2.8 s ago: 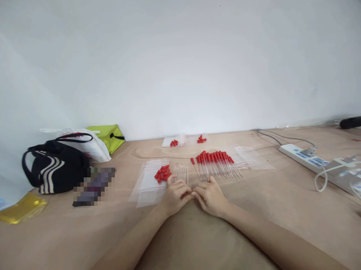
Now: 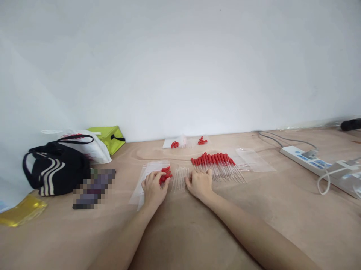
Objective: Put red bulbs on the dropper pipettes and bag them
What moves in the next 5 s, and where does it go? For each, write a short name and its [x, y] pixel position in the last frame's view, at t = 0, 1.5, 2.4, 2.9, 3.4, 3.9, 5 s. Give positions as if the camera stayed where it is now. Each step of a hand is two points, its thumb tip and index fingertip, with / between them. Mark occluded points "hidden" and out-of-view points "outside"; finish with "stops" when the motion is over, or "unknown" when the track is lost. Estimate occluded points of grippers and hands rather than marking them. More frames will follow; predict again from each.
red rubber bulb: [163, 179] [190, 184] [189, 187] [191, 193] [191, 194] [191, 198] hidden
clear glass pipette: [187, 178] [203, 185] [201, 189] [201, 193] [201, 193] [199, 197] hidden
left hand: [167, 178]/[166, 176] [187, 186]/[191, 186] [190, 189]/[192, 190] [192, 192]/[194, 195] [193, 194]/[194, 198] [195, 198]/[196, 200] [177, 183]/[174, 172]
right hand: [187, 176]/[192, 179] [208, 189]/[201, 187] [203, 195]/[199, 194] [205, 192]/[199, 192] [205, 192]/[200, 195] [201, 196]/[199, 201] [193, 171]/[194, 172]

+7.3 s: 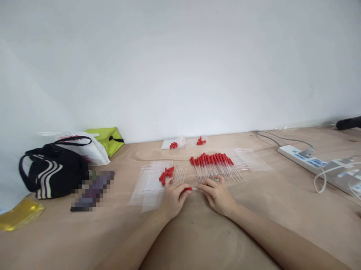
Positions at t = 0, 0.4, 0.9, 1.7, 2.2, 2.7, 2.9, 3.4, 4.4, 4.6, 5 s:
red rubber bulb: [188, 189] [189, 193] [188, 196] [188, 176] hidden hidden hidden hidden hidden hidden hidden
clear glass pipette: [199, 189] [198, 193] [198, 195] [198, 182] hidden hidden hidden hidden hidden hidden hidden
red rubber bulb: hidden hidden hidden hidden hidden [167, 177] [167, 180] [187, 189] [188, 189] [190, 192] [190, 193]
clear glass pipette: hidden hidden hidden hidden hidden [183, 177] [188, 175] [208, 181] [200, 189] [200, 192] [199, 192]
left hand: [190, 190]/[192, 192] [191, 192]/[192, 197] [193, 195]/[192, 199] [180, 184]/[180, 176] [172, 181]/[171, 173] [172, 180]/[170, 179] [170, 179]/[169, 179] [185, 190]/[190, 185] [189, 190]/[192, 191] [191, 192]/[193, 196] [191, 192]/[193, 197]
right hand: [205, 190]/[195, 188] [205, 192]/[197, 193] [202, 193]/[198, 197] [202, 185]/[195, 180] [198, 165]/[198, 166] [187, 178]/[187, 175] [194, 181]/[192, 175] [216, 186]/[209, 182] [204, 190]/[198, 191] [204, 191]/[196, 191] [203, 193]/[198, 195]

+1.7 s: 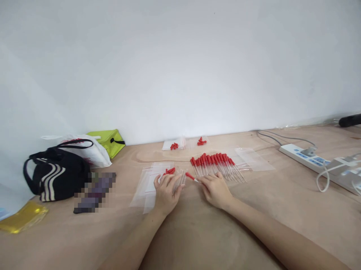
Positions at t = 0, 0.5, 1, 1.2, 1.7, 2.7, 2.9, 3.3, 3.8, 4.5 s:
red rubber bulb: hidden hidden [169, 178] [168, 181] [188, 190] [190, 190] [191, 193] [191, 194] [191, 196] hidden
clear glass pipette: hidden hidden [184, 178] [189, 176] [210, 181] [202, 189] [202, 192] [201, 193] [200, 196] hidden
left hand: [181, 184]/[181, 177] [174, 182]/[172, 174] [173, 181]/[171, 180] [171, 180]/[170, 181] [187, 191]/[191, 186] [191, 191]/[194, 192] [192, 193]/[194, 197] [192, 193]/[194, 197] [195, 196]/[195, 200] [171, 180]/[170, 175]
right hand: [203, 185]/[196, 181] [199, 166]/[199, 166] [188, 179]/[188, 175] [195, 181]/[193, 176] [218, 187]/[210, 183] [206, 191]/[199, 192] [205, 191]/[198, 192] [204, 193]/[200, 196] [201, 194]/[197, 199] [204, 169]/[203, 166]

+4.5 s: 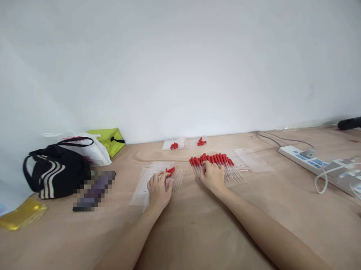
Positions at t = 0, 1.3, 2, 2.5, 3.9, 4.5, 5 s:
red rubber bulb: hidden [168, 179] [187, 189] [189, 190] [198, 168] hidden hidden
clear glass pipette: hidden [189, 178] [202, 188] [200, 191] [203, 176] hidden hidden
left hand: [171, 179]/[169, 174] [169, 181]/[171, 180] [189, 190]/[191, 190] [191, 191]/[194, 192] [176, 179]/[176, 173] [171, 181]/[170, 174] [162, 177]/[161, 171]
right hand: [204, 169]/[203, 166] [194, 184]/[193, 181] [208, 189]/[203, 189] [206, 191]/[200, 192] [205, 176]/[201, 173] [192, 171]/[193, 174] [185, 179]/[186, 174]

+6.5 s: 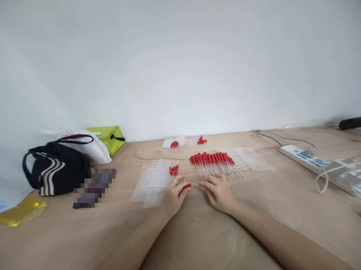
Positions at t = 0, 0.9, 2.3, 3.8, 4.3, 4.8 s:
red rubber bulb: [187, 185] [189, 192] [189, 164] hidden hidden hidden
clear glass pipette: [199, 185] [198, 190] [194, 173] hidden hidden hidden
red rubber bulb: hidden hidden hidden [180, 175] [189, 187] [192, 192]
clear glass pipette: hidden hidden [183, 175] [205, 181] [202, 185] [202, 189]
left hand: [189, 187]/[191, 185] [190, 191]/[194, 193] [176, 180]/[174, 180] [177, 178]/[181, 170] [190, 188]/[194, 187] [194, 191]/[196, 195]
right hand: [205, 188]/[197, 184] [208, 189]/[199, 190] [194, 173]/[192, 169] [212, 185]/[204, 182] [209, 187]/[201, 187] [208, 188]/[199, 189]

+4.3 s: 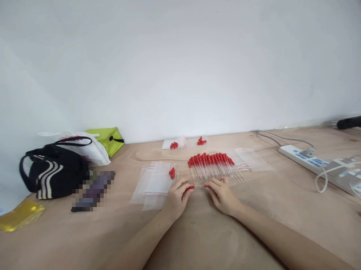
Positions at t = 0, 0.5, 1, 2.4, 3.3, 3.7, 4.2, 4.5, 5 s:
red rubber bulb: [190, 188] [192, 194] [190, 196] hidden hidden hidden hidden hidden hidden
clear glass pipette: [202, 187] [202, 190] [200, 194] hidden hidden hidden hidden hidden hidden
red rubber bulb: hidden hidden hidden [172, 176] [186, 184] [189, 188] [191, 193] [191, 193] [190, 198]
clear glass pipette: hidden hidden hidden [177, 179] [206, 182] [203, 187] [201, 194] [201, 193] [200, 197]
left hand: [191, 189]/[194, 188] [194, 192]/[196, 196] [196, 197]/[195, 200] [172, 179]/[173, 173] [186, 185]/[189, 184] [192, 190]/[192, 191] [193, 193]/[195, 197] [193, 193]/[194, 197] [195, 199]/[194, 200]
right hand: [209, 189]/[201, 188] [208, 189]/[199, 190] [205, 193]/[200, 196] [180, 179]/[184, 179] [214, 186]/[206, 184] [208, 190]/[202, 190] [208, 192]/[202, 195] [208, 192]/[203, 196] [204, 195]/[202, 200]

